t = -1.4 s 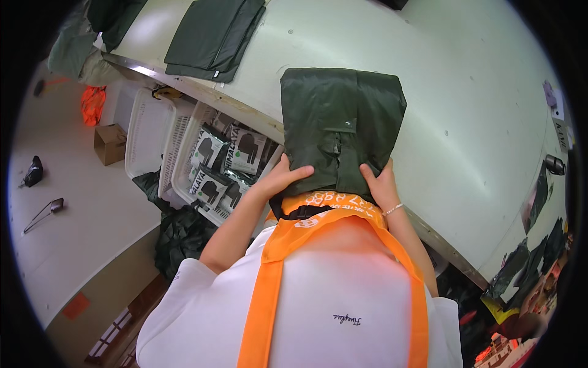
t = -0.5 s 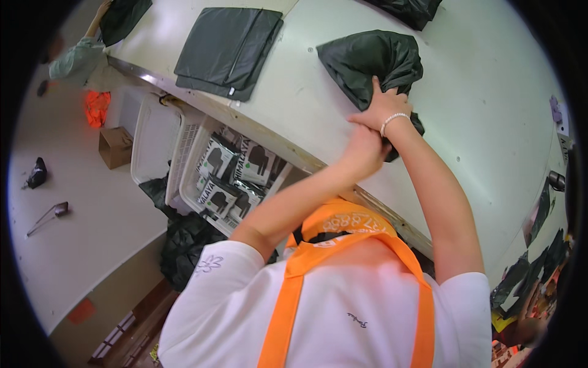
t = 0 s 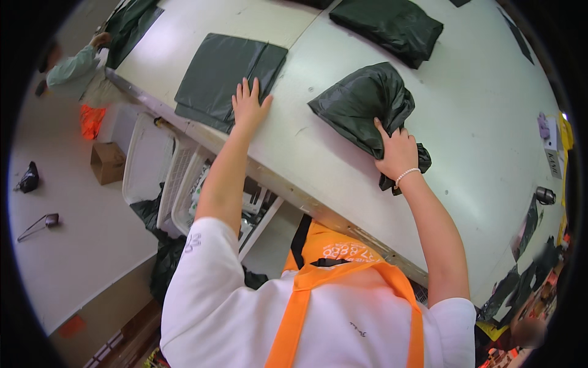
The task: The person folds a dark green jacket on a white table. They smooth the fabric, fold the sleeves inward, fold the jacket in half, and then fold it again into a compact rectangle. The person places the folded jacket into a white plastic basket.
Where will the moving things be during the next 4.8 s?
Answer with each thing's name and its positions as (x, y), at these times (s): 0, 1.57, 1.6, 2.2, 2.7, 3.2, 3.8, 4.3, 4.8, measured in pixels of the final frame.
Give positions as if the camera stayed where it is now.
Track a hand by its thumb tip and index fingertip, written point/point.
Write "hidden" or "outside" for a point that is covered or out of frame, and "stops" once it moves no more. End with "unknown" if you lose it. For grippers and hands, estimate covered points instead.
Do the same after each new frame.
dark green folded jacket: (367, 110) (396, 189) (397, 188) (409, 181) (435, 197) (435, 223) (414, 197) (405, 176) (410, 182)
green pouch with HIMALAYA label: (230, 79) (431, 177) (430, 169) (470, 198) (465, 238) (471, 259) (474, 202) (464, 203) (478, 239)
left hand: (267, 98)/(256, 81) (355, 160)/(357, 150) (355, 165)/(355, 153) (370, 153)/(364, 159) (419, 218)/(413, 199) (424, 225)/(428, 222) (395, 205)/(400, 199) (400, 199)/(402, 187) (397, 195)/(402, 183)
right hand: (381, 157)/(379, 121) (397, 230)/(406, 203) (398, 227)/(408, 203) (408, 215)/(418, 184) (412, 211)/(418, 194) (409, 201)/(415, 191) (436, 160)/(442, 156) (421, 168)/(428, 167) (433, 187)/(432, 177)

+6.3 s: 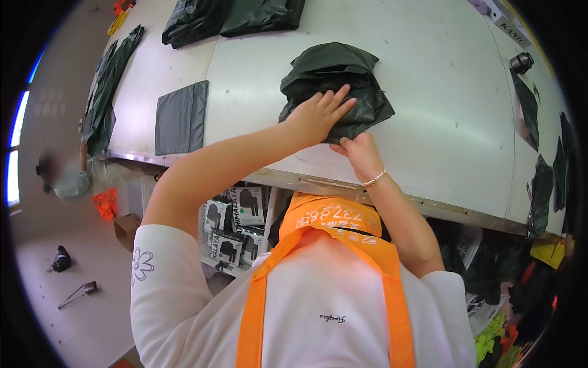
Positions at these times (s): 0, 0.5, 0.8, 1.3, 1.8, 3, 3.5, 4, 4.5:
dark green folded jacket: (349, 99) (362, 94) (370, 112) (380, 130) (383, 130) (387, 119) (409, 137) hidden hidden
green pouch with HIMALAYA label: (333, 75) (349, 73) (342, 80) (353, 89) (356, 95) (353, 116) (374, 127) (377, 133) (382, 130)
left hand: (327, 121)/(351, 97) (351, 109)/(377, 95) (359, 131)/(370, 121) (372, 136)/(389, 108) (380, 139)/(389, 109) (390, 142)/(396, 119) (397, 139)/(405, 116) (387, 144)/(397, 111) (410, 134)/(412, 107)
right hand: (342, 136)/(335, 131) (358, 133)/(362, 131) (392, 133)/(401, 133) (380, 166)/(380, 163) (358, 159)/(363, 164) (374, 184)/(375, 180) (408, 177)/(413, 177) (431, 137)/(434, 134) (422, 124)/(423, 115)

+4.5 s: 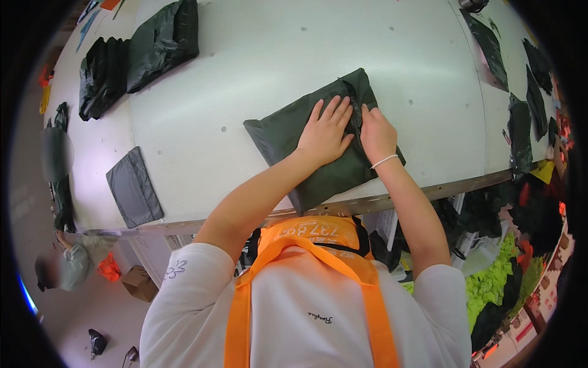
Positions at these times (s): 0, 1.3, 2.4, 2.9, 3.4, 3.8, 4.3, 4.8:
green pouch with HIMALAYA label: (322, 143) (333, 144) (348, 139) (340, 125) (337, 129) (233, 259) (229, 263) hidden
left hand: (354, 138)/(349, 106) (335, 78)/(330, 83) (337, 146)/(322, 113) (325, 115)/(310, 87) (324, 150)/(283, 129) (229, 270)/(206, 276) (247, 258)/(242, 251) (369, 184)/(365, 163)
right hand: (366, 118)/(365, 107) (349, 86)/(349, 84) (379, 140)/(390, 117) (329, 107)/(329, 82) (394, 120)/(399, 106) (247, 241)/(239, 218) (305, 247)/(308, 241) (387, 234)/(386, 235)

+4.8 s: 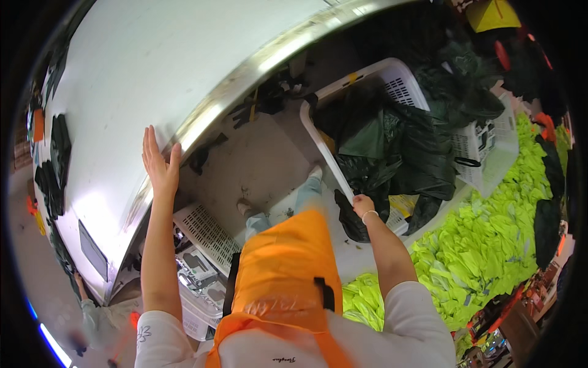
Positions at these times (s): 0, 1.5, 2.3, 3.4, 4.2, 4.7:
dark green rain pants: (377, 147) (285, 155) (210, 37) (161, 143) (110, 161) (95, 182)
small pink thread snips: hidden hidden hidden outside (54, 159) (55, 177)
left hand: (177, 145)/(151, 129) (206, 173)/(209, 152) unknown
right hand: (353, 195)/(354, 197) (324, 224)/(365, 139) unknown

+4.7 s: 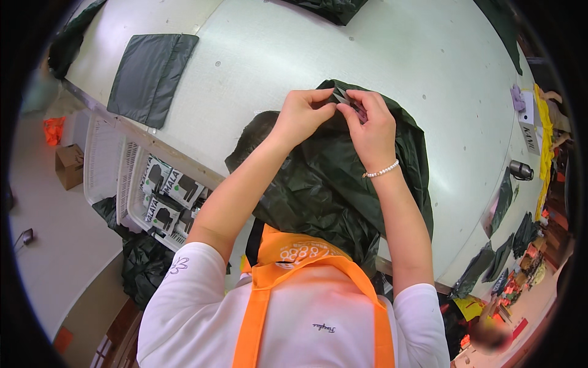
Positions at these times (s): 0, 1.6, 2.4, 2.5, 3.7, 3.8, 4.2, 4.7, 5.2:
dark green rain pants: (326, 175) (363, 168) (364, 163) (364, 163) (373, 168) (375, 168) (373, 163) (373, 158) (372, 157)
small pink thread snips: (349, 101) (425, 135) (428, 132) (429, 134) (364, 197) (362, 192) (365, 202) (369, 190) (360, 187)
left hand: (332, 106)/(335, 95) (379, 126)/(377, 123) (369, 133)/(367, 130) (356, 151)/(355, 149) (325, 166)/(308, 150) (339, 180)/(324, 154) (345, 160)/(335, 147) (329, 164)/(317, 153) (335, 178)/(337, 175)
right hand: (342, 105)/(351, 94) (401, 131)/(401, 128) (403, 134)/(409, 132) (406, 136)/(411, 134) (350, 168)/(340, 176) (350, 164)/(339, 168) (351, 174)/(346, 178) (355, 169)/(350, 174) (351, 166)/(353, 180)

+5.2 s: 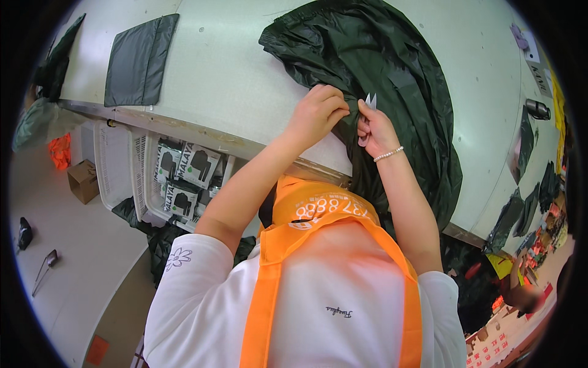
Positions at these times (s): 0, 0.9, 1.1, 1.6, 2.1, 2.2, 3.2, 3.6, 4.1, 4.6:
dark green rain pants: (381, 92) (376, 84) (375, 81) (364, 97) (386, 115) (385, 118) (473, 117) outside (299, 93) (292, 83)
small pink thread snips: (370, 105) (346, 102) (348, 102) (490, 173) (497, 182) stops
left hand: (343, 111)/(345, 106) (339, 101)/(338, 96) (334, 98)/(333, 93) (199, 174)/(187, 176) (421, 68)/(389, 76) (425, 75)/(397, 81) unknown
right hand: (360, 99)/(365, 113) (352, 107)/(358, 103) (356, 107)/(361, 102) (486, 172)/(490, 172) (453, 195)/(466, 187) (427, 220)/(449, 204) (493, 220)/(497, 213) (544, 193)/(562, 186) (400, 136)/(408, 112) (397, 138)/(402, 103)

